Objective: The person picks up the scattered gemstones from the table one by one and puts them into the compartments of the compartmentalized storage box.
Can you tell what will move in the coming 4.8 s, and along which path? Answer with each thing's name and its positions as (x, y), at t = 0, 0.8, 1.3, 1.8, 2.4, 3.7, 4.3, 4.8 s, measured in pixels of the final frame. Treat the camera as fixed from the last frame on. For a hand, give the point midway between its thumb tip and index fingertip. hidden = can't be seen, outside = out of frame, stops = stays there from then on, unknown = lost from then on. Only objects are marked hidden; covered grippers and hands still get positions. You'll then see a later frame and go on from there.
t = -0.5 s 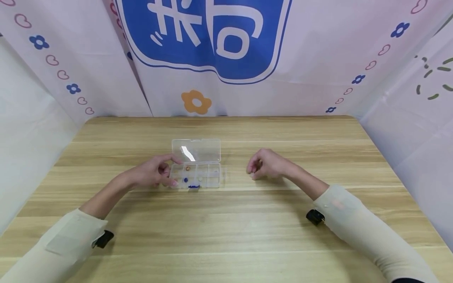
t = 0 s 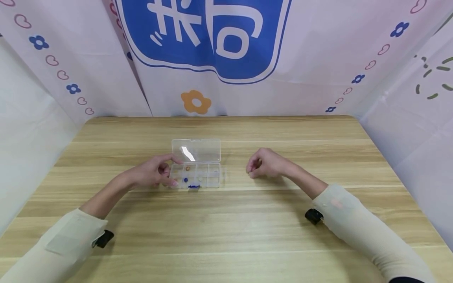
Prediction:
small pale gemstone: (248, 174) (241, 169) (236, 166) (232, 164) (226, 165) (215, 170) (213, 174) (213, 174)
right hand: (243, 175) (237, 170) (232, 166) (228, 164) (222, 164) (211, 171) (209, 174) (220, 170)

